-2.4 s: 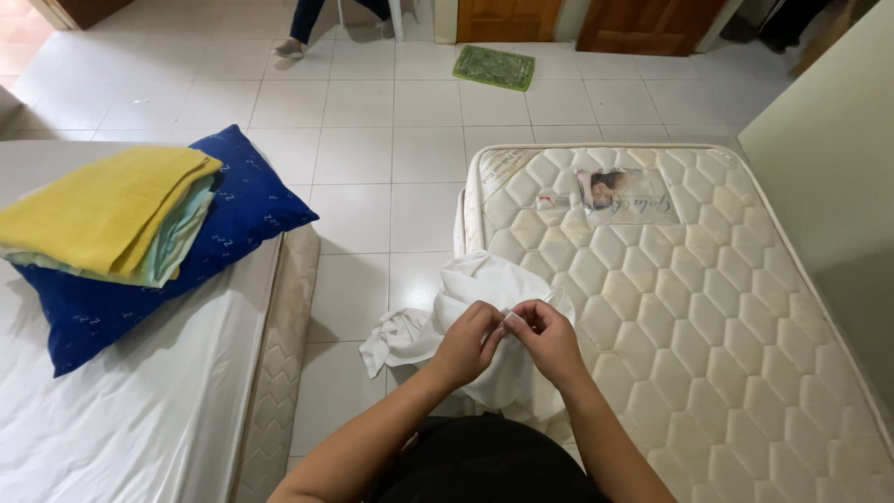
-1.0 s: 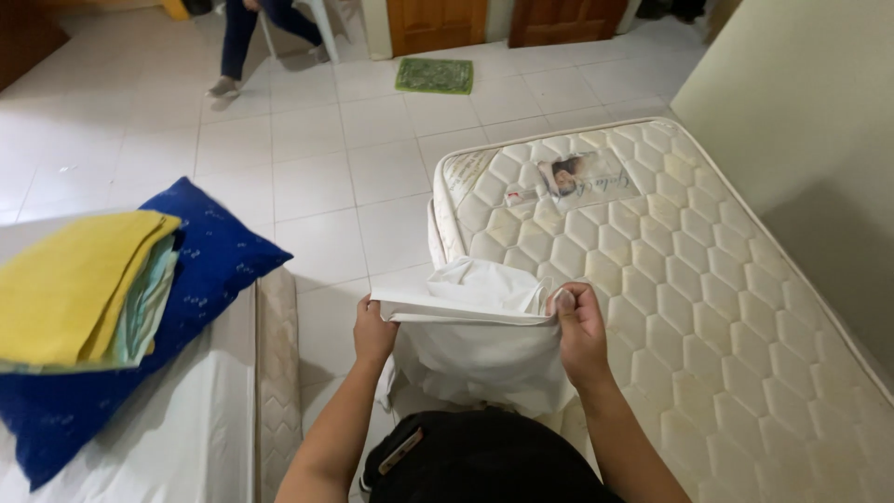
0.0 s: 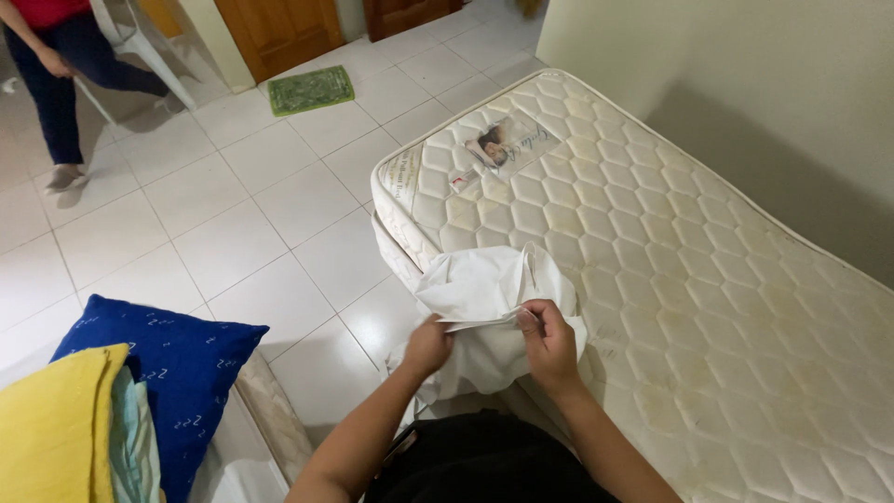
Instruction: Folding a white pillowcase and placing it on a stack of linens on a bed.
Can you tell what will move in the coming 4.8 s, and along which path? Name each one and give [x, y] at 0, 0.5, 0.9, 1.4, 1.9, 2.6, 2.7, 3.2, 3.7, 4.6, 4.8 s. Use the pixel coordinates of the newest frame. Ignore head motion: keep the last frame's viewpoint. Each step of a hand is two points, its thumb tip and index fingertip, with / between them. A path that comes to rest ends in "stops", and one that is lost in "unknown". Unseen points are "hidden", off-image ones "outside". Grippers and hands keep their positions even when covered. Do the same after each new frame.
white pillowcase: [492, 314] [471, 315] [482, 303] [480, 301] [476, 312] [468, 314] [468, 313] [457, 331] [438, 340] [479, 329] [490, 329]
left hand: [456, 337]/[463, 333] [371, 315]/[366, 300] [470, 336]/[469, 323] [469, 335]/[467, 327] [413, 323]/[414, 308] [444, 353]/[440, 343] [436, 347]/[433, 341] [343, 318]/[341, 303] [284, 330]/[281, 320] [333, 331]/[325, 322] [346, 339]/[338, 324]
right hand: [516, 317]/[515, 316] [534, 309]/[529, 308] [474, 313]/[473, 312] [479, 315]/[481, 313] [454, 340]/[455, 338] [463, 328]/[463, 325] [464, 328]/[465, 326] [478, 328]/[472, 334] [494, 306]/[491, 317] [589, 233]/[590, 241] [584, 235]/[587, 239]

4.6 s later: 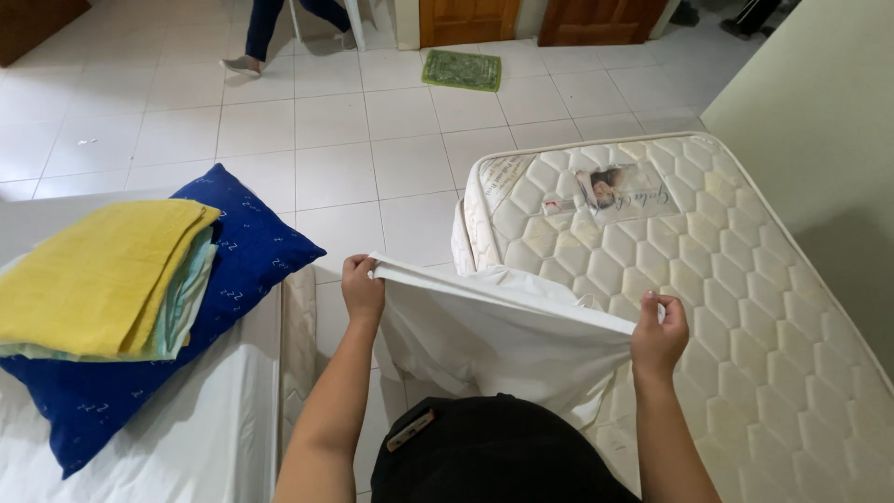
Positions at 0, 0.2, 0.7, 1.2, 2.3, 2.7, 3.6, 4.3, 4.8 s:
white pillowcase: [500, 333] [511, 338] [519, 346] [530, 348] [503, 387] [430, 381] [263, 390] [401, 401] [513, 383]
left hand: [377, 271]/[375, 261] [384, 284]/[385, 268] [385, 293]/[386, 280] [346, 296]/[337, 295] [482, 324]/[483, 307] [363, 314]/[359, 292] [236, 307]/[239, 276] [394, 321]/[397, 312] [437, 287]/[441, 276]
right hand: [651, 294]/[649, 303] [645, 294]/[646, 301] [664, 290]/[663, 279] [720, 301]/[730, 293] [496, 334]/[499, 308] [426, 316]/[412, 295] [308, 311]/[297, 297] [464, 352]/[458, 332] [686, 396]/[689, 378]

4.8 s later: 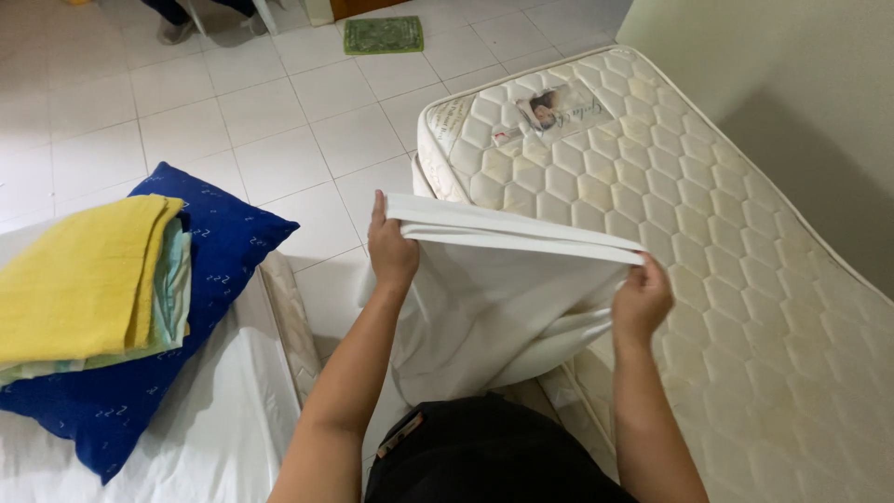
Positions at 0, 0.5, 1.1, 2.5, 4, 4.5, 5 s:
white pillowcase: [492, 293] [498, 281] [481, 293] [488, 317] [503, 331] [484, 327] [383, 273]
left hand: [403, 225]/[405, 214] [402, 182]/[406, 164] [500, 230]/[494, 209] [539, 229]/[540, 239] [501, 260]/[501, 248] [461, 260]/[454, 241] [356, 208]/[344, 201]
right hand: [640, 264]/[639, 249] [692, 290]/[696, 284] [554, 227]/[553, 221] [539, 260]/[545, 248] [504, 251]/[505, 255] [470, 253]/[467, 252] [368, 201]/[372, 204]

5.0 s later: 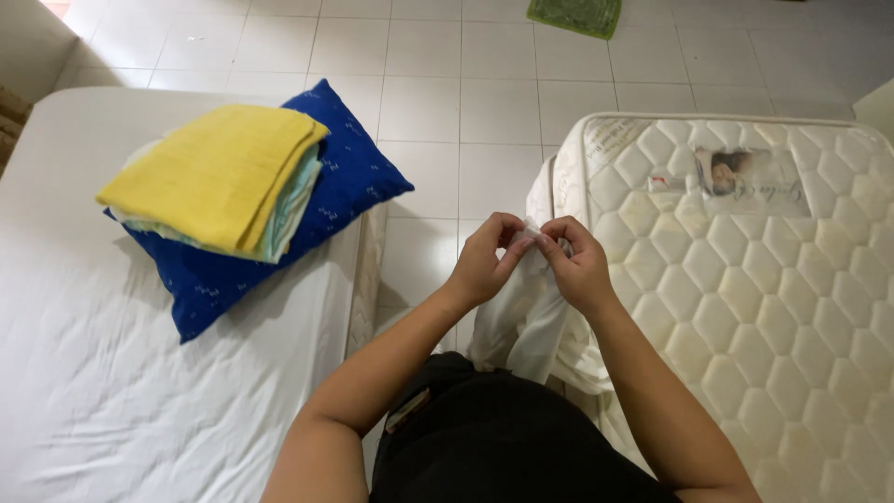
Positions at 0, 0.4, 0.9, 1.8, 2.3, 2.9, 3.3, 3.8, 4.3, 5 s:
white pillowcase: [524, 314] [474, 228] [466, 204] [478, 202] [534, 176] [513, 174] [488, 174] [468, 182] [432, 188] [484, 209]
left hand: [528, 241]/[518, 227] [466, 145]/[461, 143] [429, 131]/[437, 120] [526, 115]/[527, 90] [555, 97]/[558, 87] [529, 87]/[537, 51] [506, 87]/[493, 71] [484, 96]/[471, 92] [464, 99]/[462, 89] [512, 187]/[521, 178]
right hand: [541, 237]/[543, 239] [481, 144]/[488, 147] [538, 130]/[535, 125] [553, 110]/[543, 90] [571, 83]/[571, 76] [550, 91]/[547, 86] [514, 91]/[511, 84] [496, 88]/[497, 82] [478, 87]/[483, 77] [529, 119]/[536, 116]

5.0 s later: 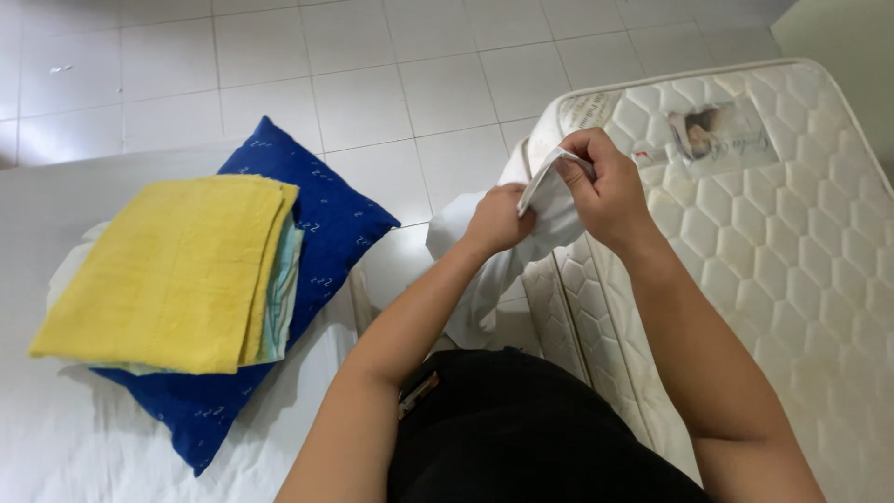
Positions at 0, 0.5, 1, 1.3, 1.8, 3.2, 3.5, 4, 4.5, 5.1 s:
white pillowcase: [510, 254] [659, 247] [685, 358] [687, 342] [655, 271] [491, 120] [566, 152] [670, 321] [640, 333] [641, 318]
left hand: [527, 214]/[533, 201] [516, 216]/[516, 201] [591, 220]/[589, 216] [547, 225]/[546, 221] [688, 211]/[679, 197] [453, 182]/[455, 177] [469, 174]/[469, 170] [602, 166]/[601, 167] [658, 273]/[668, 271] [557, 233]/[560, 226]
right hand: [561, 160]/[567, 152] outside outside outside [710, 184]/[711, 173] outside [774, 88]/[777, 89] outside [720, 377]/[735, 375] [758, 301]/[759, 299]

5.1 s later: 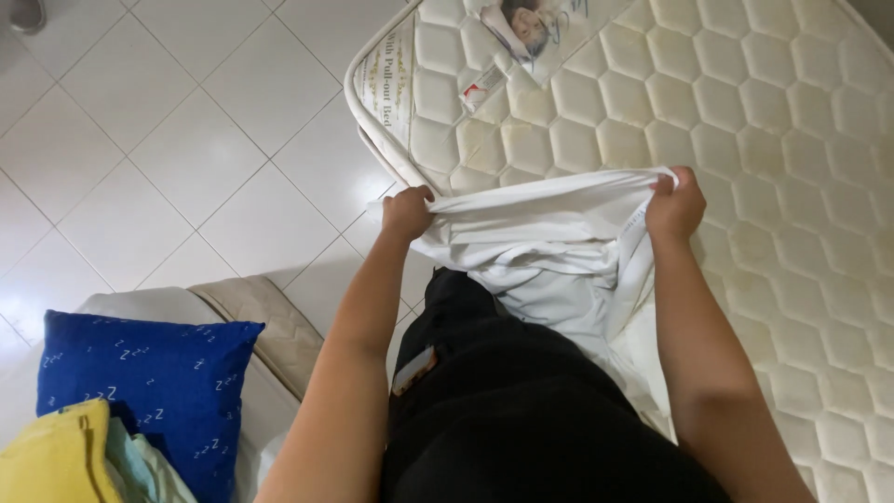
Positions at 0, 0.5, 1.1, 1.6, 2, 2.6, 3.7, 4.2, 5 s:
white pillowcase: [552, 251] [556, 245] [531, 260] [535, 274] [509, 307] [504, 313] [462, 362] [311, 421] [299, 332]
left hand: [432, 205]/[433, 194] [416, 202]/[411, 188] [421, 198]/[427, 182] [409, 198]/[403, 191] [428, 213]/[426, 208] [356, 218]/[340, 188] [324, 357]/[324, 354] [259, 370]/[267, 368] [270, 284]/[250, 266]
right hand: [660, 173]/[662, 169] [503, 268]/[499, 250] [503, 287]/[505, 280] [532, 331]/[531, 312] [513, 275]/[511, 251] [494, 295]/[493, 290] [370, 354]/[372, 348] [300, 368]/[300, 362] [268, 262]/[274, 257]

